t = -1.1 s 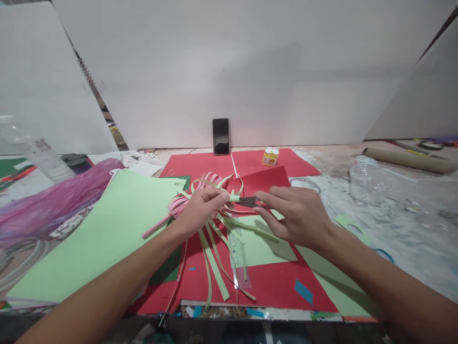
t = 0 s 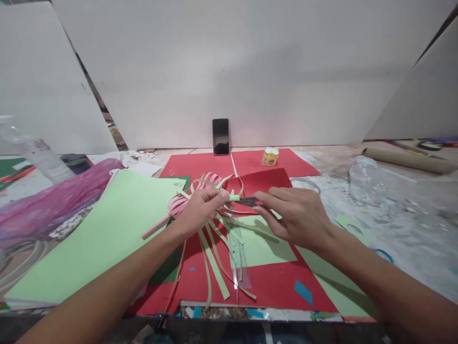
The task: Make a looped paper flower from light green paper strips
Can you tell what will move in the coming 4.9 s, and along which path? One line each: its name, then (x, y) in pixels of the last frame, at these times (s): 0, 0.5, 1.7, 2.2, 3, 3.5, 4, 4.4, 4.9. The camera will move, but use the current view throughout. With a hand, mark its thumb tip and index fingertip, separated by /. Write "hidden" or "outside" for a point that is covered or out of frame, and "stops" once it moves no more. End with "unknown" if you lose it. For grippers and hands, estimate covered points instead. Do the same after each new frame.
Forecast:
light green paper strip flower: (232, 200) (227, 194) (237, 210) (237, 213) (237, 217) (238, 214) (242, 209) stops
pink-handled snips: (252, 202) (252, 200) (295, 200) stops
left hand: (230, 192)/(231, 208) (224, 186)/(226, 198) (238, 208)/(244, 205) (239, 209)/(244, 205) (239, 210)/(246, 208) (240, 206)/(241, 201) (244, 214)/(240, 211) (240, 217)/(244, 213) (239, 207)/(240, 212)
right hand: (259, 206)/(259, 203) (258, 207)/(256, 195) (253, 212)/(247, 210) (250, 216)/(242, 217) (246, 222)/(245, 219) (248, 216)/(244, 219) (250, 211)/(247, 215) stops

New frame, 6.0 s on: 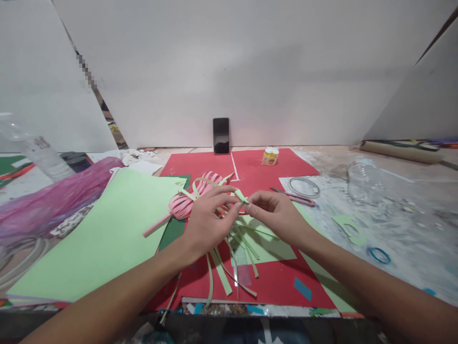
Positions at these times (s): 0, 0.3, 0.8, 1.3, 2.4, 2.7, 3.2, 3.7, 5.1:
light green paper strip flower: (242, 201) (243, 202) (244, 210) (245, 210) (244, 207) (244, 208) (244, 210) (245, 205) (242, 204)
left hand: (237, 205)/(242, 208) (238, 205)/(240, 209) (237, 211)/(248, 206) (239, 214)/(247, 211) (245, 205)/(243, 207) (245, 206)/(242, 207) (246, 207)/(238, 207) (245, 206)/(242, 201) (246, 206)/(243, 197)
right hand: (243, 206)/(245, 211) (244, 208)/(244, 212) (251, 212)/(252, 215) (250, 213)/(248, 215) (247, 205)/(248, 208) (248, 206)/(248, 208) (250, 206)/(248, 209) (250, 200)/(250, 201) (244, 210)/(244, 200)

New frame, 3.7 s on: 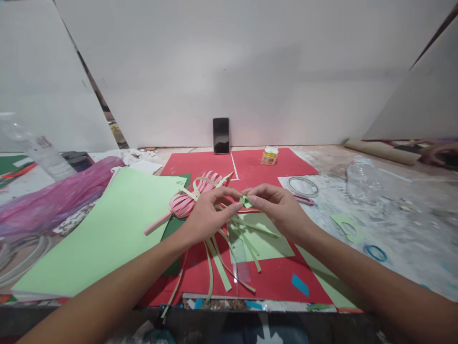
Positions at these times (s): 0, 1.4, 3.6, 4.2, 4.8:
left hand: (245, 204)/(241, 200) (245, 204)/(243, 196) (251, 197)/(244, 205) (248, 187)/(250, 190) (239, 186)/(245, 185)
right hand: (249, 199)/(249, 199) (243, 208)/(244, 198) (273, 190)/(269, 188) (265, 196)/(260, 195) (264, 201)/(255, 200)

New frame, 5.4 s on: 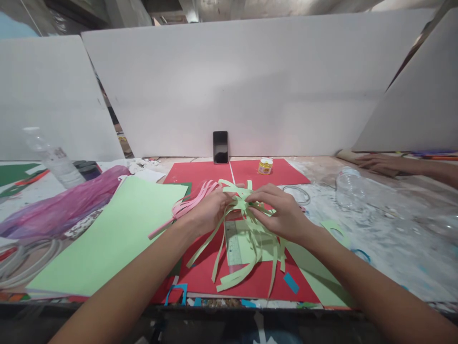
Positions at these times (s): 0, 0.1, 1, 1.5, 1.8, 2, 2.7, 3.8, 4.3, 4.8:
light green paper strip flower: (242, 205) (242, 206) (241, 210) (237, 219) (231, 217) (229, 222) (235, 226) (241, 229) stops
pink-handled snips: (284, 203) (284, 203) (284, 203) (284, 203) (284, 203) (284, 203) (284, 203) (284, 203) (284, 203) (276, 198)
thin white tape roll: (298, 195) (298, 195) (298, 195) (298, 195) (298, 195) (298, 195) (298, 195) (260, 178) (234, 203) (229, 216)
left hand: (236, 198)/(240, 196) (238, 198)/(244, 193) (242, 214)/(242, 195) (231, 196)/(231, 194) (213, 184)/(202, 190) (175, 177)/(163, 185) (228, 197)/(234, 198) (245, 183)/(242, 165) (247, 194)/(233, 183) (240, 212)/(234, 202)
right hand: (252, 207)/(247, 205) (252, 208)/(246, 206) (251, 204)/(247, 197) (279, 192)/(279, 190) (282, 190)/(283, 183) (286, 207)/(290, 200) (333, 188)/(333, 190) (275, 177)/(274, 186) (265, 183)/(263, 183) (274, 201)/(284, 201)

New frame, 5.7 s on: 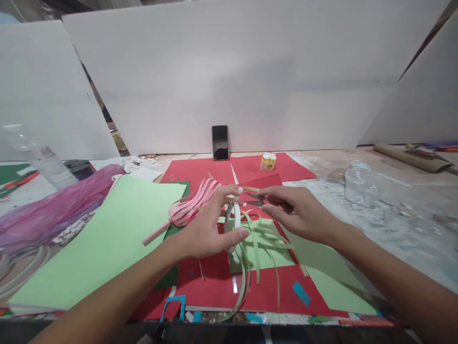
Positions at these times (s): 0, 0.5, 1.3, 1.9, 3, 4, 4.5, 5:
pink-handled snips: (262, 199) (258, 205) (258, 203) (286, 185) (314, 196) stops
thin white tape roll: (233, 223) (237, 227) (237, 227) (233, 230) (259, 208) (265, 186) stops
small piece of white tape: hidden hidden hidden hidden (298, 153) (249, 208) stops
left hand: (246, 232)/(241, 197) (250, 240)/(247, 202) (251, 242)/(248, 203) (247, 228)/(246, 190) (280, 201)/(285, 197) (251, 209)/(234, 220) (246, 211)/(237, 222) (245, 211)/(242, 220)
right hand: (261, 207)/(255, 200) (257, 209)/(254, 210) (260, 206)/(255, 209) (281, 187)/(286, 193) (297, 158)/(296, 166) (263, 209)/(253, 214) (257, 212)/(257, 200) (251, 215)/(252, 215)

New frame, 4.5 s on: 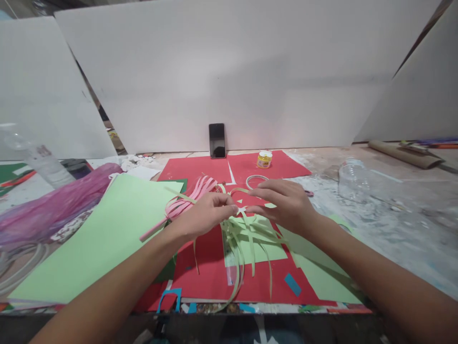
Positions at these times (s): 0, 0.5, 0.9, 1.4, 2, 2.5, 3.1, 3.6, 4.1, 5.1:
light green paper strip flower: (233, 226) (233, 226) (227, 222) (232, 217) (244, 206) (244, 204) (235, 197) (244, 203) (243, 202) (242, 200)
small piece of white tape: (242, 209) (241, 206) (247, 193) (248, 199) (254, 186) (255, 179) (240, 186) (250, 174) (226, 153) (243, 129)
left hand: (239, 207)/(230, 218) (238, 207)/(235, 216) (224, 205)/(215, 210) (226, 204)/(223, 208) (244, 199)/(239, 198) (239, 194)/(234, 201) (233, 200)/(238, 206) (240, 205)/(242, 218) unknown
right hand: (250, 208)/(250, 196) (244, 211)/(246, 211) (250, 193)/(255, 200) (250, 199)/(252, 204) (249, 199)/(260, 193) (257, 190)/(266, 184) (247, 186)/(251, 191) (255, 176)/(258, 177) (228, 158)/(234, 156) (244, 130)/(251, 132)

